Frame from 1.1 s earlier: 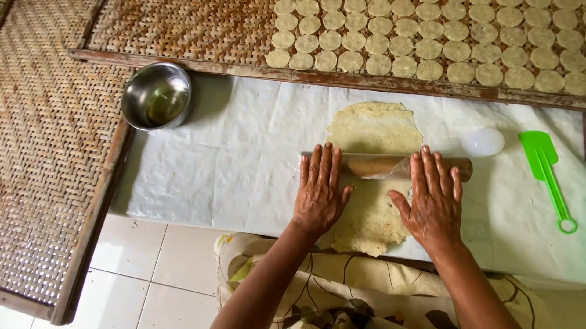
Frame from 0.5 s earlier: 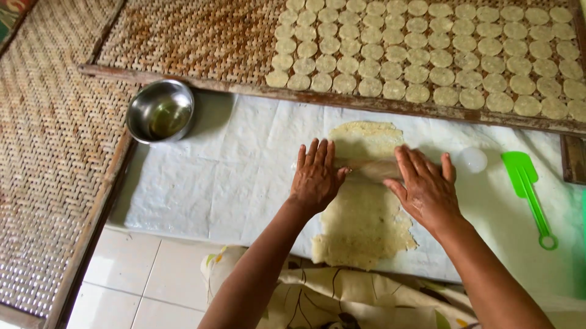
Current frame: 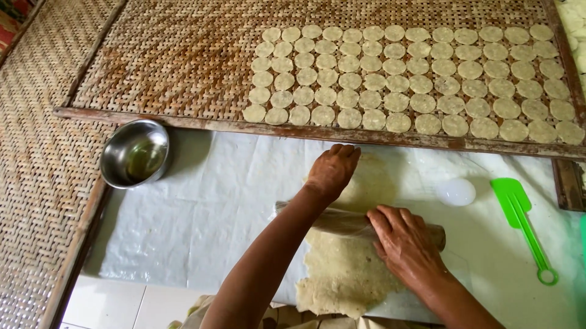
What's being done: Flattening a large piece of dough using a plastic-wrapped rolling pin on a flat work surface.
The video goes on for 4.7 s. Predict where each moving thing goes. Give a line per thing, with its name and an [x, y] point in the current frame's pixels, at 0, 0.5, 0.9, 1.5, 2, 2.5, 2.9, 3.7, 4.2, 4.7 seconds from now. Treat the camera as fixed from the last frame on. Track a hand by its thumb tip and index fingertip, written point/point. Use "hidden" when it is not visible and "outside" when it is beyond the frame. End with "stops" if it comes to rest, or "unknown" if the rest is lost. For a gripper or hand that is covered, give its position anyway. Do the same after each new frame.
plastic-wrapped wooden rolling pin: [360, 226] [357, 223] [359, 229] [369, 193] [365, 166] [371, 193] [374, 214] [368, 178] [369, 172] [371, 204]
left hand: [343, 168]/[354, 151] [344, 169]/[354, 165] [339, 192]/[358, 183] [334, 171]/[336, 135] [332, 123]/[334, 95] [338, 184]/[319, 155] [341, 248]/[322, 206] [331, 152]/[328, 120] [333, 151]/[321, 120] [332, 233]/[322, 196]
right hand: [379, 242]/[372, 211] [376, 241]/[368, 209] [379, 244]/[370, 213] [376, 192]/[381, 157] [376, 136]/[385, 110] [384, 189]/[393, 156] [378, 243]/[404, 204] [382, 156]/[381, 130] [376, 154]/[383, 125] [378, 230]/[392, 193]

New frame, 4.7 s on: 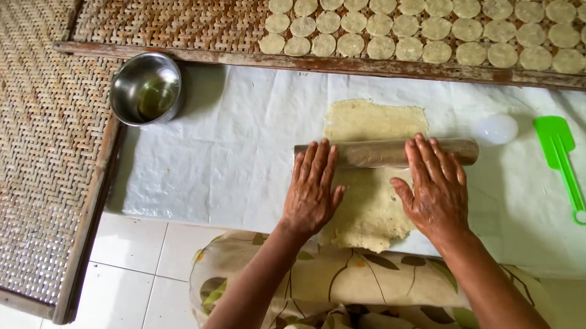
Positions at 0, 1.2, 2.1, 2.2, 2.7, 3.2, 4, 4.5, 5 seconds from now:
plastic-wrapped wooden rolling pin: [385, 154] [382, 193] [375, 157] [374, 144] [380, 126] [386, 168] [389, 206] [375, 167] [380, 130]
left hand: [344, 185]/[335, 147] [340, 193]/[320, 160] [335, 125]/[323, 88] [335, 105]/[323, 67] [333, 78]/[326, 39] [340, 165]/[322, 133] [336, 234]/[328, 196] [339, 165]/[318, 132] [343, 101]/[331, 63]
right hand: [393, 180]/[410, 141] [419, 185]/[422, 156] [400, 124]/[401, 98] [393, 106]/[400, 80] [389, 82]/[401, 51] [402, 161]/[409, 136] [392, 241]/[413, 201] [380, 159]/[397, 123] [384, 97]/[394, 55]

